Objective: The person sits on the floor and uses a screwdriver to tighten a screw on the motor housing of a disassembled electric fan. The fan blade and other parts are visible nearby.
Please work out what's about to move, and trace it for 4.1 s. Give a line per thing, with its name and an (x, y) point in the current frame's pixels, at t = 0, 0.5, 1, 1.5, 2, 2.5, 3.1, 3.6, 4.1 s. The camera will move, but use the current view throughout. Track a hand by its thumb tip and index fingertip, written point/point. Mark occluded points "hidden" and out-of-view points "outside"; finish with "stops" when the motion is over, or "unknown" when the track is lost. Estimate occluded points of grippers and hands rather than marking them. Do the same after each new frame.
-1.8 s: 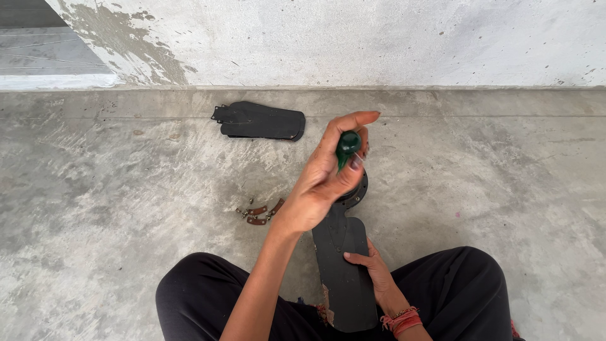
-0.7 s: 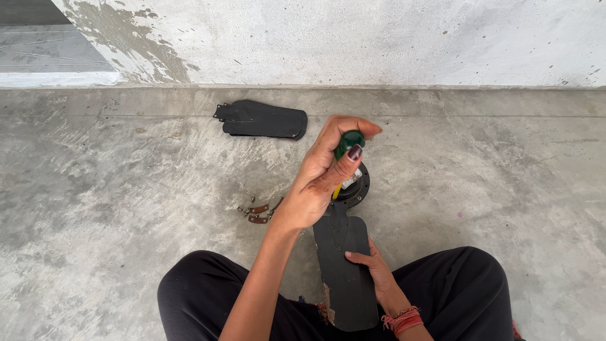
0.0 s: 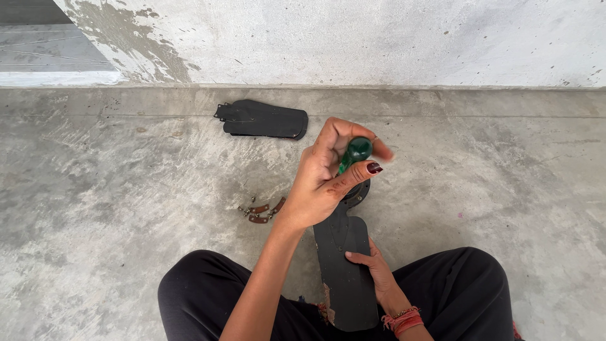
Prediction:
left hand: (380, 165)/(375, 137) (375, 172)/(371, 148) (373, 169)/(378, 144) (378, 166)/(388, 141) (367, 155)/(379, 132) (376, 165)/(379, 130) (367, 157)/(377, 133) (371, 160)/(357, 138) (373, 163)/(357, 136)

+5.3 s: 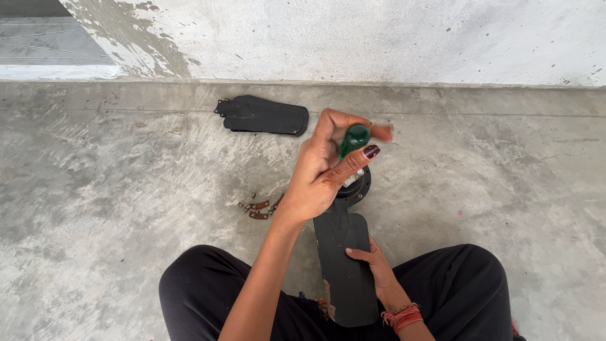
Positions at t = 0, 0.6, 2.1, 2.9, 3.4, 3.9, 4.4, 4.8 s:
left hand: (371, 153)/(364, 131) (381, 156)/(367, 133) (373, 147)/(368, 126) (366, 145)/(370, 119) (369, 148)/(375, 135) (373, 151)/(378, 138) stops

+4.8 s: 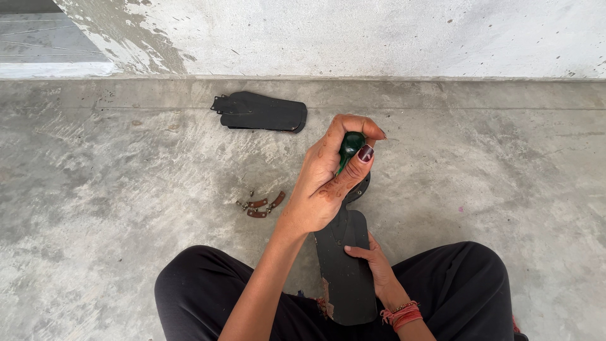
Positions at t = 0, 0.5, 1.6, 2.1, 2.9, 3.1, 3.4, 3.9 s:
green-handled screwdriver with yellow shaft: (349, 149) (350, 150) (345, 143) (348, 142) (335, 138) (340, 142) (336, 145) (341, 156)
left hand: (373, 151)/(379, 139) (373, 151)/(380, 138) (374, 149)/(368, 126) (379, 148)/(376, 119) (351, 139)/(368, 118) (363, 152)/(361, 126) (367, 162)/(366, 128) (374, 167)/(372, 145)

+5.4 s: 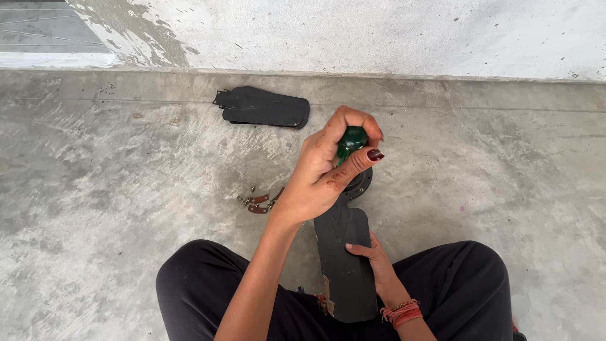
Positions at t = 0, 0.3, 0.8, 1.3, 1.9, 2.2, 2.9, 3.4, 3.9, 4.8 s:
left hand: (383, 155)/(378, 139) (378, 154)/(374, 137) (380, 151)/(373, 131) (382, 152)/(377, 133) (387, 152)/(381, 135) (389, 155)/(384, 137) (379, 141)/(362, 120) (381, 147)/(367, 122) (383, 147)/(369, 125) (385, 151)/(387, 132)

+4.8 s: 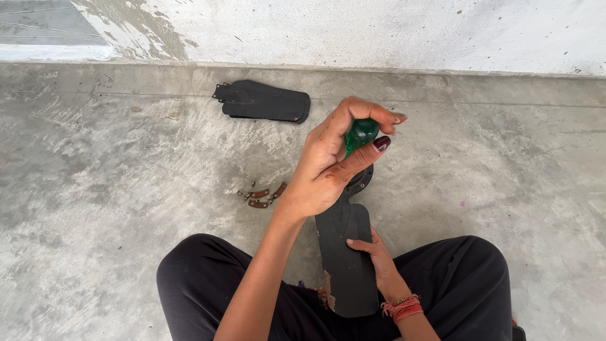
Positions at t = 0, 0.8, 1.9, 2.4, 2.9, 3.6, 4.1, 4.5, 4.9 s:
left hand: (388, 147)/(390, 126) (380, 142)/(373, 121) (385, 153)/(383, 133) (381, 152)/(385, 127) (385, 152)/(387, 129) (382, 155)/(377, 133) (382, 154)/(382, 135) (386, 155)/(385, 137) (382, 159)/(390, 142)

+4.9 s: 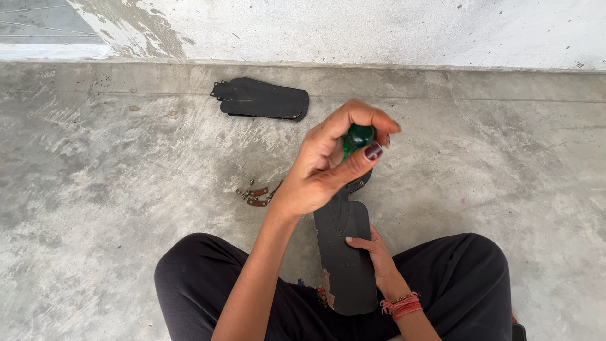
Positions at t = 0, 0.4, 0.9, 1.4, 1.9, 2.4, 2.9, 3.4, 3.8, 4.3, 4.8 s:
green-handled screwdriver with yellow shaft: (357, 140) (341, 128) (332, 134) (340, 124) (343, 126) (349, 132) (334, 127) (331, 120) (337, 120) (339, 122) (342, 128)
left hand: (380, 156)/(388, 139) (371, 132)/(368, 118) (366, 131)/(352, 117) (364, 130)/(367, 108) (365, 138)/(377, 116) (368, 142)/(382, 115) (367, 131)/(357, 116) (350, 119)/(356, 105) (358, 120)/(364, 108) (364, 130)/(364, 115) (370, 134)/(374, 113)

